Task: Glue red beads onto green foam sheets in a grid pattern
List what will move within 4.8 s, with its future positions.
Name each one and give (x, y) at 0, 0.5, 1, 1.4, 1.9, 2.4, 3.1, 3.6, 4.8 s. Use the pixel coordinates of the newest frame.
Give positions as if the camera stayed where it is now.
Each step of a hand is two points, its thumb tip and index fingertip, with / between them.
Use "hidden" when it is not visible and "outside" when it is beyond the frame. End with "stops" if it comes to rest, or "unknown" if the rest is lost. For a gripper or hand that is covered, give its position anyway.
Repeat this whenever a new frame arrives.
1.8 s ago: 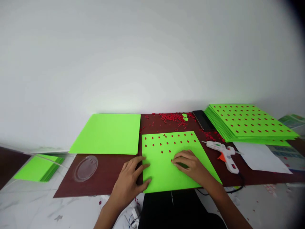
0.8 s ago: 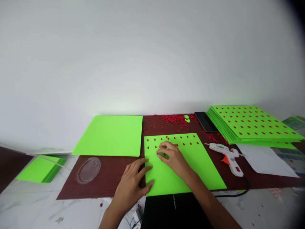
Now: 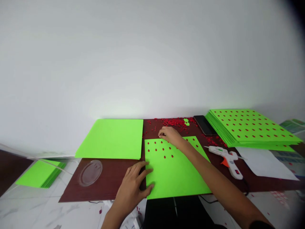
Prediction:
small red bead: hidden hidden hidden hidden hidden hidden (166, 168) (159, 157) (157, 161)
right hand: (160, 135)/(159, 136) (165, 171)/(163, 171) (167, 170)/(163, 172) (168, 168)/(166, 171) (189, 150)/(187, 153) (178, 133)/(176, 135) (169, 170)/(166, 167) (161, 159)/(158, 158) (158, 164)/(156, 161)

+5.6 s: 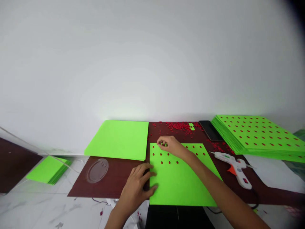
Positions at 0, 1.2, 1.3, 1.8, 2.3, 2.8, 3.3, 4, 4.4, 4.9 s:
small red bead: hidden hidden hidden hidden hidden (167, 160) (165, 174) (156, 163) stops
right hand: (160, 146)/(157, 146) (160, 166)/(157, 166) (158, 162)/(156, 162) (170, 146)/(167, 145) (173, 127)/(171, 128) (167, 160)/(165, 161) (167, 175)/(162, 171) (157, 163)/(154, 163) (156, 163)/(152, 161) (159, 167)/(153, 164)

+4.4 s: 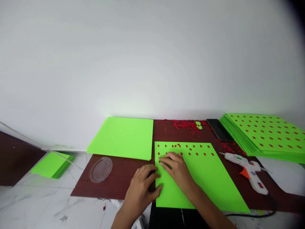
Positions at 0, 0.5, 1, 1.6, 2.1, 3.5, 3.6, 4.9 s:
white hot glue gun: (248, 166) (248, 166) (248, 166) (250, 165) (245, 164) (219, 160) (219, 160) (227, 161)
left hand: (159, 187)/(161, 179) (159, 186)/(161, 179) (159, 186)/(161, 179) (186, 192)/(188, 189) (202, 205)/(207, 188) (203, 205)/(209, 187) (203, 205)/(208, 187) (199, 204)/(206, 185)
right hand: (162, 163)/(158, 161) (165, 167)/(159, 164) (164, 167)/(159, 165) (248, 173)/(261, 173) (234, 172)/(231, 173) (217, 168)/(212, 165) (217, 167)/(212, 164) (226, 168)/(222, 169)

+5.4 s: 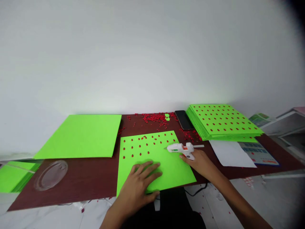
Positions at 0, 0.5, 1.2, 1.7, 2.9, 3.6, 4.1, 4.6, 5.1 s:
white hot glue gun: (184, 149) (192, 151) (191, 150) (191, 149) (199, 149) (200, 150) (200, 150) (209, 147) (207, 149)
left hand: (155, 192)/(163, 175) (155, 192)/(162, 175) (155, 190)/(162, 175) (155, 190)/(162, 174) (154, 189)/(162, 173) (154, 190)/(162, 174) (154, 190)/(162, 174) (152, 190)/(160, 174) (145, 195)/(155, 178)
right hand: (182, 156)/(182, 156) (189, 156)/(188, 155) (188, 155)/(188, 157) (188, 155)/(189, 157) (195, 154)/(196, 159) (194, 155)/(196, 156) (195, 155)/(197, 157) (210, 150)/(208, 157) (209, 153)/(214, 162)

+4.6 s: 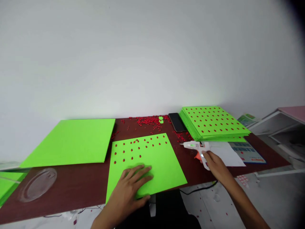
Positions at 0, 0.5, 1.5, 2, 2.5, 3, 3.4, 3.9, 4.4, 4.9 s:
small red bead: hidden hidden hidden hidden hidden (152, 143) (152, 144) (152, 155) stops
left hand: (146, 195)/(153, 178) (138, 200)/(148, 182) (168, 191)/(174, 184) stops
right hand: (202, 151)/(200, 158) (201, 154)/(206, 163) (155, 130)/(152, 131) (155, 132)/(154, 133) (151, 136)/(150, 135) (152, 144)/(152, 143) (154, 145)/(152, 144) (153, 158)/(153, 156) (152, 157)/(152, 156) (153, 155)/(153, 155)

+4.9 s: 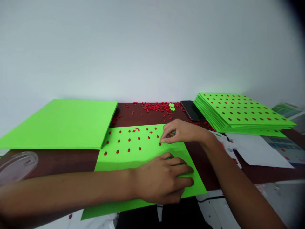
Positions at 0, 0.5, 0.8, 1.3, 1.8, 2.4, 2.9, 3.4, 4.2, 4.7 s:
small red bead: (151, 132) (151, 132) (151, 132) (151, 132) (151, 132) (154, 132) (152, 142) (150, 146) stops
right hand: (162, 143)/(162, 144) (163, 143)/(162, 146) (163, 144)/(161, 146) (163, 147)/(172, 148) (157, 127)/(151, 127) (156, 132)/(153, 132) (153, 143)/(152, 142) (151, 144)/(150, 144) (151, 146)/(152, 149) (153, 145)/(151, 147)

